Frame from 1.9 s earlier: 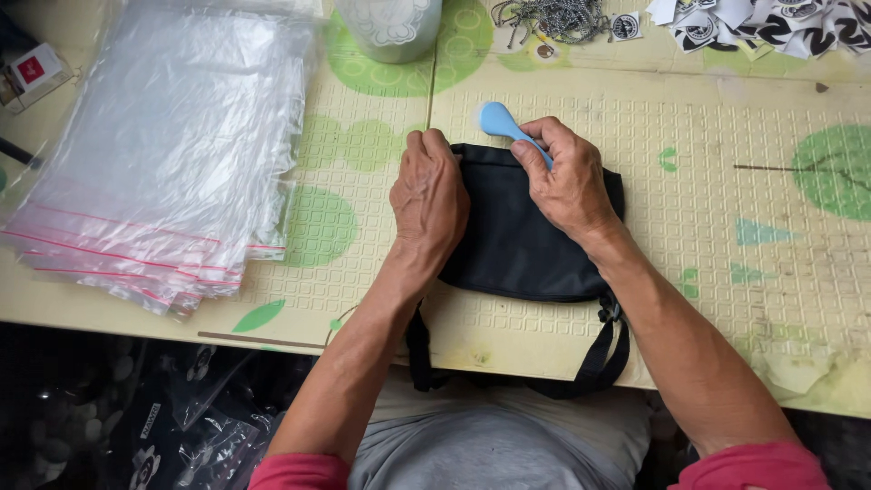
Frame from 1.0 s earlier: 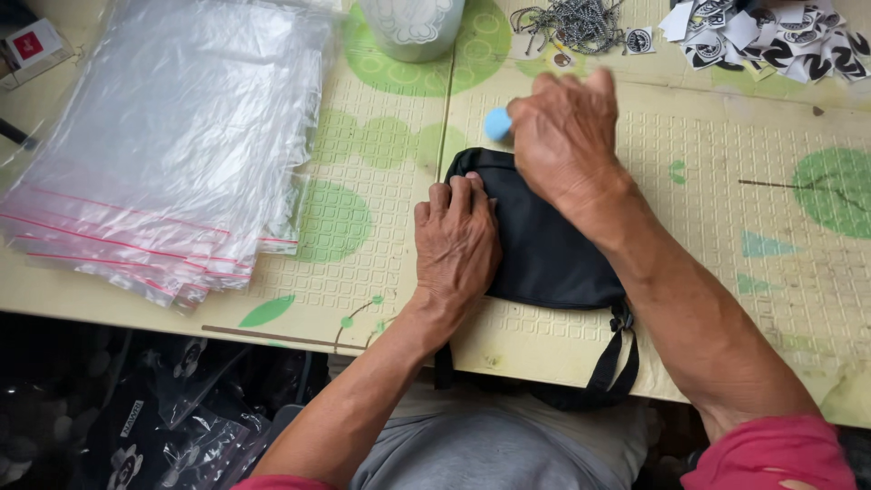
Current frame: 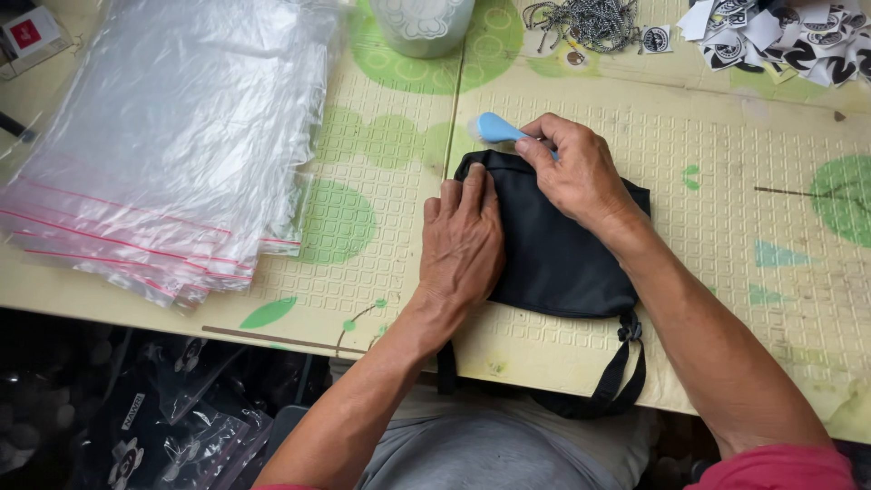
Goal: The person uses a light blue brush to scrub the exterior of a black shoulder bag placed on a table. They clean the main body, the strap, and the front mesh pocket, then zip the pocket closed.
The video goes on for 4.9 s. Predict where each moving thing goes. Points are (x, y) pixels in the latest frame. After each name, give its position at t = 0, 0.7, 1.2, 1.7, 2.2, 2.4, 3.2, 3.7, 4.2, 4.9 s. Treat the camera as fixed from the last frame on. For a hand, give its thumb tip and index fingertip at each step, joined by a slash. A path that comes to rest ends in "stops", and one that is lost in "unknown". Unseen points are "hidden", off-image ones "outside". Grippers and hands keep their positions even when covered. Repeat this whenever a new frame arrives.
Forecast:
light blue brush: (510, 132) (479, 138) (483, 123) (507, 131) (517, 127) (509, 128) (517, 148) (446, 258) (495, 213) (516, 197)
left hand: (491, 213)/(486, 177) (472, 197)/(457, 191) (455, 160)/(430, 145) (466, 168)/(463, 156) (488, 177)/(484, 165) (488, 174)/(479, 162) (463, 155)/(476, 151) (452, 132)/(479, 145) (468, 178)/(458, 149) (455, 219)/(455, 204)
right hand: (522, 144)/(522, 141) (466, 163)/(499, 167) (475, 172)/(485, 164) (481, 176)/(495, 169) (488, 171)/(509, 168) (494, 148)/(525, 156) (523, 153)/(528, 153) (463, 254)/(464, 267) (511, 213)/(509, 228) (529, 201)/(534, 221)

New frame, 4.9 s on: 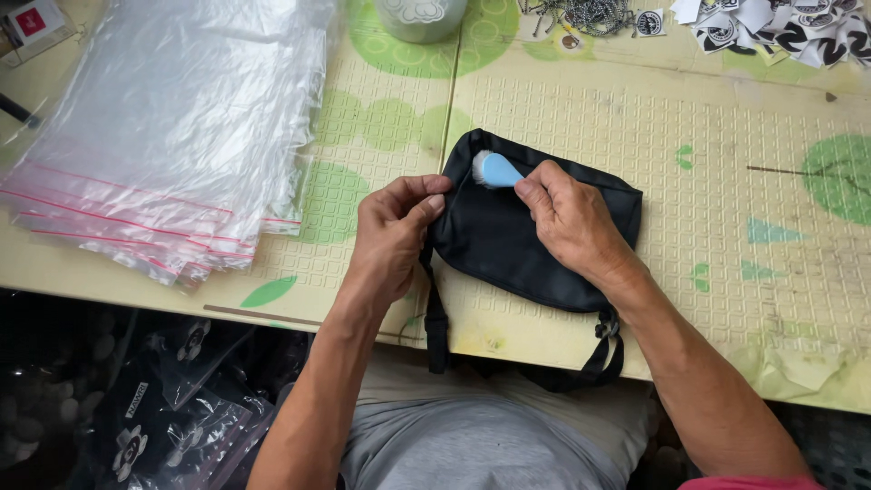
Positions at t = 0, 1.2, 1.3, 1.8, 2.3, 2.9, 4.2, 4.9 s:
light blue brush: (510, 176) (473, 212) (473, 210) (494, 202) (495, 210) (575, 187) (690, 237) (700, 312)
black shoulder bag: (533, 222) (540, 223) (542, 222) (543, 223) (543, 228) (538, 226) (549, 217) (782, 224)
left hand: (450, 196)/(451, 182) (463, 243)/(447, 191) (456, 233)/(446, 188) (442, 224)/(448, 192) (440, 224)/(449, 191) (442, 222)/(448, 189) (619, 282)/(598, 250) (780, 299)/(755, 274)
right hand: (522, 179)/(528, 200) (487, 204)/(487, 219) (484, 200)/(495, 220) (479, 227)/(498, 198) (512, 221)/(478, 196) (594, 214)/(570, 186) (694, 261)/(681, 250) (715, 268)/(700, 277)

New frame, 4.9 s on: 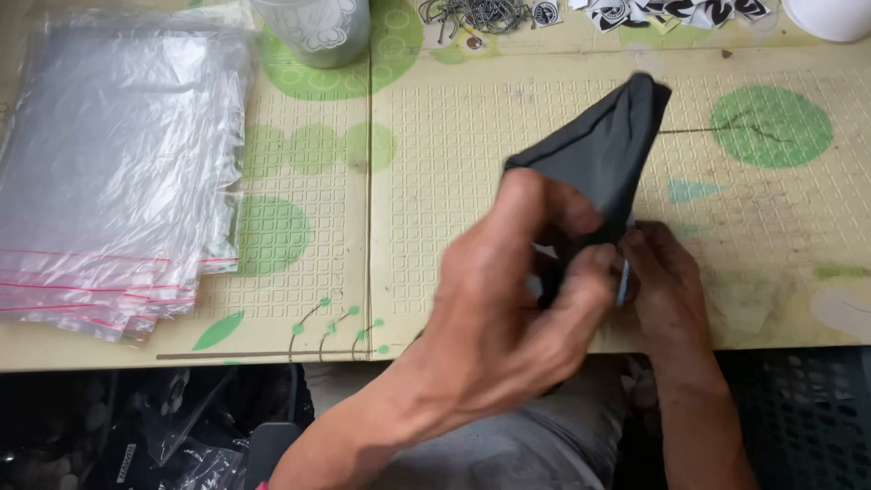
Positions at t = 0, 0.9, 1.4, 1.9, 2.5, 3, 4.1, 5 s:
light blue brush: (625, 276) (498, 182) (422, 157) (607, 141) (405, 184) (432, 254) (484, 188) (550, 245)
black shoulder bag: (588, 184) (465, 211) (469, 212) (473, 202) (465, 201) (463, 195) (467, 198) (472, 199)
left hand: (600, 252)/(577, 233) (401, 244)/(372, 214) (424, 265)/(383, 232) (426, 257)/(383, 234) (423, 263)/(371, 206) (418, 265)/(380, 201) (431, 262)/(378, 199) (434, 259)/(382, 202)
right hand: (630, 232)/(620, 243) (510, 190)/(500, 170) (436, 161)/(425, 155) (616, 155)/(618, 144) (425, 178)/(405, 177) (446, 240)/(423, 248) (506, 187)/(484, 184) (578, 241)/(544, 241)

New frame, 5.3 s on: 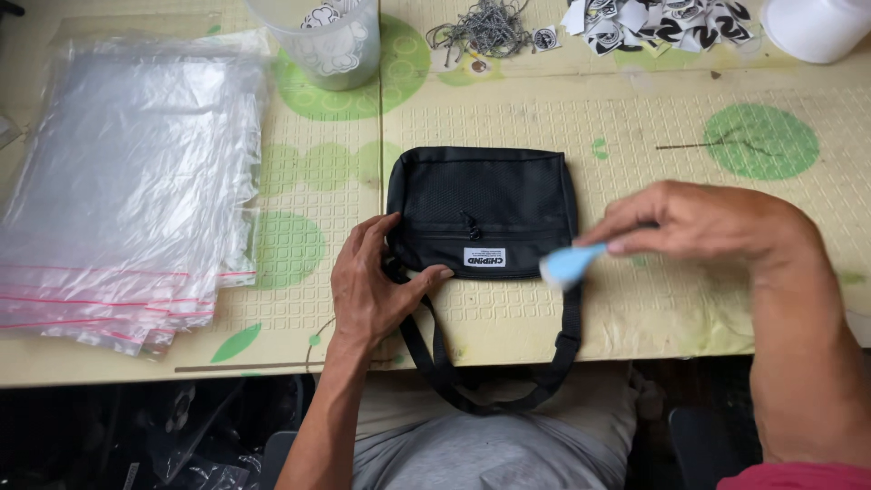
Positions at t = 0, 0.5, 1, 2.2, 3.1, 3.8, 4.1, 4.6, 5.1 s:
light blue brush: (581, 257) (431, 231) (512, 255) (482, 279) (396, 280) (404, 371) (481, 286) (626, 281) (626, 258)
left hand: (447, 270)/(397, 216) (449, 273)/(399, 219) (447, 280)/(394, 213) (427, 280)/(405, 228) (364, 281)/(386, 240) (357, 297)/(380, 253) (410, 267)/(408, 230) (457, 296)/(429, 257) (541, 276)/(565, 251)
right hand: (612, 254)/(574, 253) (453, 235)/(429, 220) (540, 254)/(519, 248) (508, 298)/(487, 268) (421, 298)/(396, 272) (425, 374)/(401, 363) (508, 307)/(488, 275) (655, 310)/(635, 272) (654, 286)/(632, 256)

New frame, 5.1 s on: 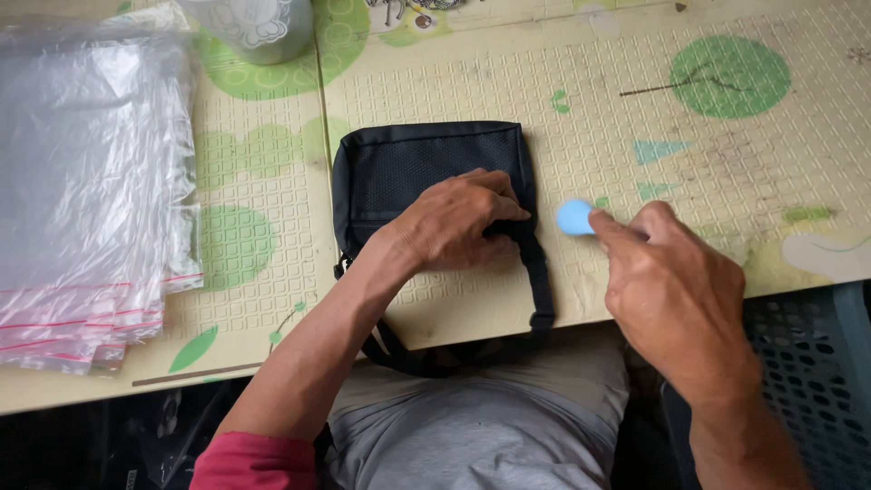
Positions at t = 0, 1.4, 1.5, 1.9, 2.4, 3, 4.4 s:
light blue brush: (585, 220) (512, 379) (508, 307) (371, 265) (391, 298) (399, 95) (434, 128)
black shoulder bag: (433, 191) (434, 190) (430, 191) (426, 197) (412, 198) (424, 198) (437, 202)
left hand: (502, 247)/(526, 218) (512, 252)/(521, 211) (503, 241)/(510, 215) (375, 152)/(432, 210) (348, 187)/(312, 173) (388, 213)/(320, 159) (325, 174)/(341, 155)
right hand: (615, 247)/(591, 217) (554, 392)/(512, 367) (540, 329)/(507, 298) (397, 274)/(366, 262) (443, 299)/(392, 286) (419, 113)/(403, 89) (450, 142)/(449, 138)

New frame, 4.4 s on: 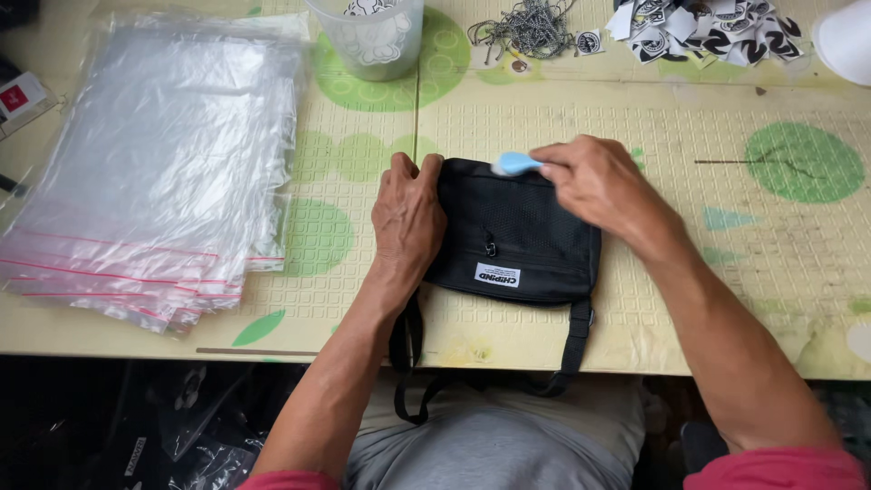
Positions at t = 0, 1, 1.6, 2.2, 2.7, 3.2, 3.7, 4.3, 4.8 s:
light blue brush: (524, 163) (464, 233) (583, 300) (638, 334) (541, 310) (550, 297) (478, 293) (473, 303) (510, 276)
left hand: (415, 188)/(433, 173) (430, 178)/(432, 164) (423, 182)/(427, 146) (498, 271)/(484, 270) (502, 246)/(473, 252) (494, 251)/(482, 255) (499, 248)/(460, 254) (501, 240)/(467, 252) (467, 192)/(471, 222)
right hand: (537, 179)/(534, 175) (489, 242)/(466, 229) (615, 317)/(586, 289) (653, 358)/(642, 323) (561, 342)/(547, 305) (579, 340)/(556, 305) (512, 328)/(486, 300) (493, 339)/(480, 304) (539, 302)/(516, 273)

